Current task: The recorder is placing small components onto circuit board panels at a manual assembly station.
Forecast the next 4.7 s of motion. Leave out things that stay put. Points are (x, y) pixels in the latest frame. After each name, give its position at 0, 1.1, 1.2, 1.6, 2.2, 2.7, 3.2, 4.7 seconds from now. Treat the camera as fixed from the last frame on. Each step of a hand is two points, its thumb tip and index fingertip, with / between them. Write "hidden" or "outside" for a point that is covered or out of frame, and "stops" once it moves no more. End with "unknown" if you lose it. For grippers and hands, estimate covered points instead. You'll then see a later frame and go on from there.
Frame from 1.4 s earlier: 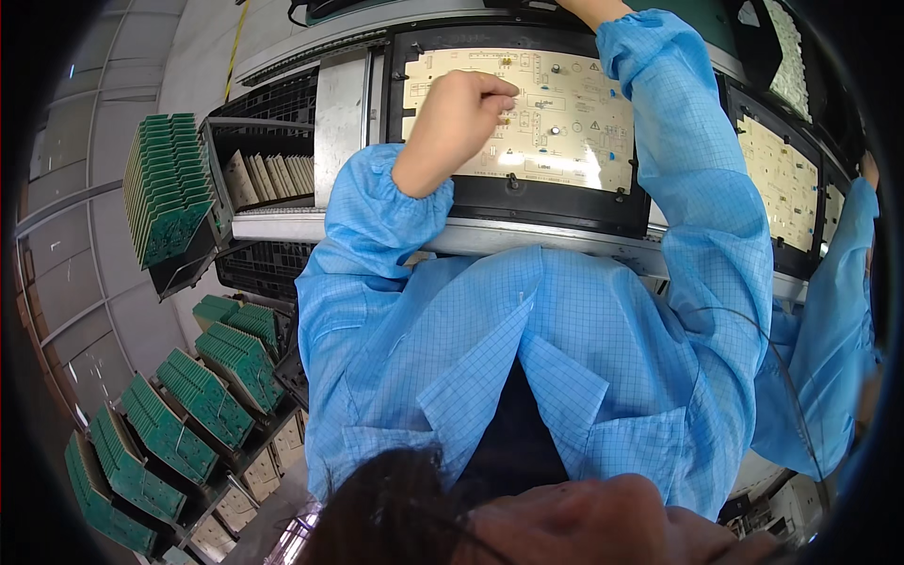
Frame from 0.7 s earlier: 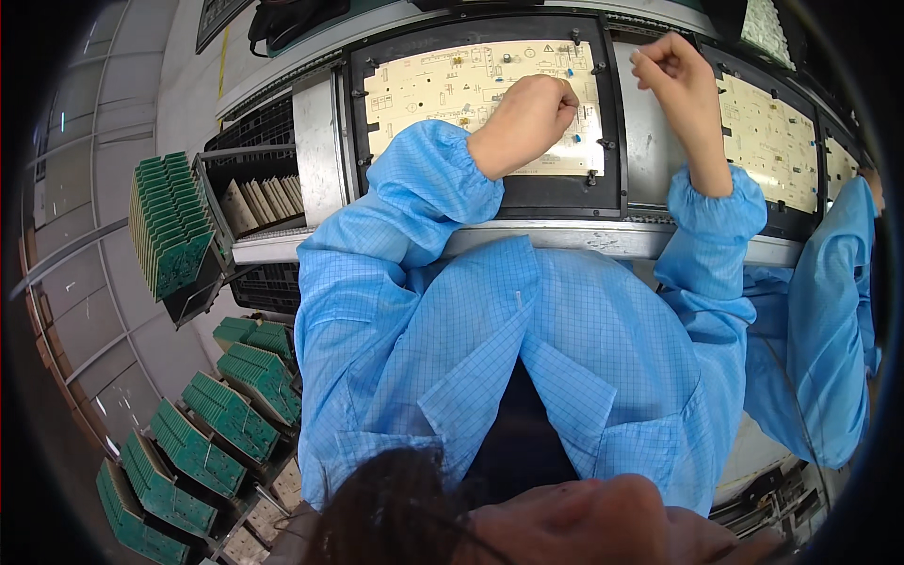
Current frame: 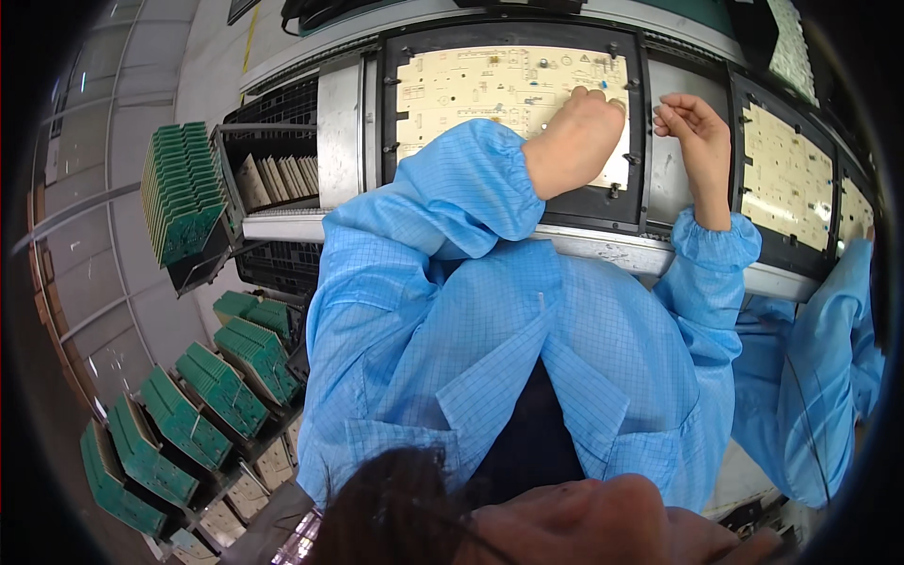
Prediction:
black carrier with cream circuit board panel: (511, 116) (511, 116) (511, 116) (511, 116) (511, 116) (511, 116) (511, 116) (561, 116)
left hand: (599, 128)/(604, 123) (489, 83)/(491, 78) (486, 80)/(488, 76) (488, 82)/(489, 76) (601, 123)/(603, 121) (606, 125)/(605, 118) (595, 121)/(599, 97) (379, 161)/(399, 149)
right hand: (662, 107)/(661, 101) (628, 121)/(628, 110) (620, 111)/(619, 102) (552, 106)/(551, 98) (674, 114)/(672, 105) (674, 115)/(673, 106) (640, 126)/(641, 116) (503, 170)/(506, 119)

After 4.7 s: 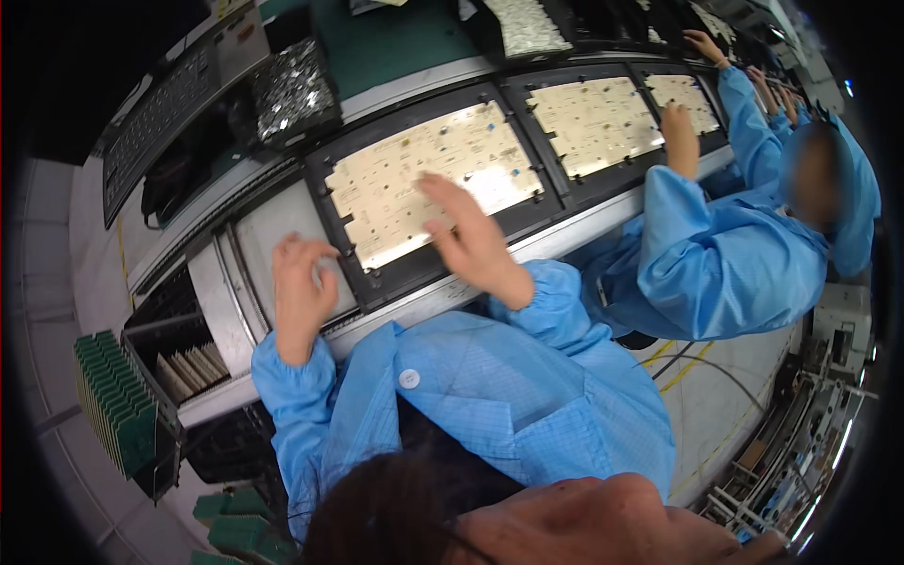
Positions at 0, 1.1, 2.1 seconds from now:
black carrier with cream circuit board panel: (431, 181) hidden (514, 265)
empty black carrier tray with cutouts: hidden (377, 507) (329, 511)
left hand: (322, 278)/(334, 260) (429, 514)/(442, 512) (413, 522)/(369, 523)
right hand: (431, 224)/(419, 189) (396, 261)/(359, 243) (404, 432)/(340, 413)

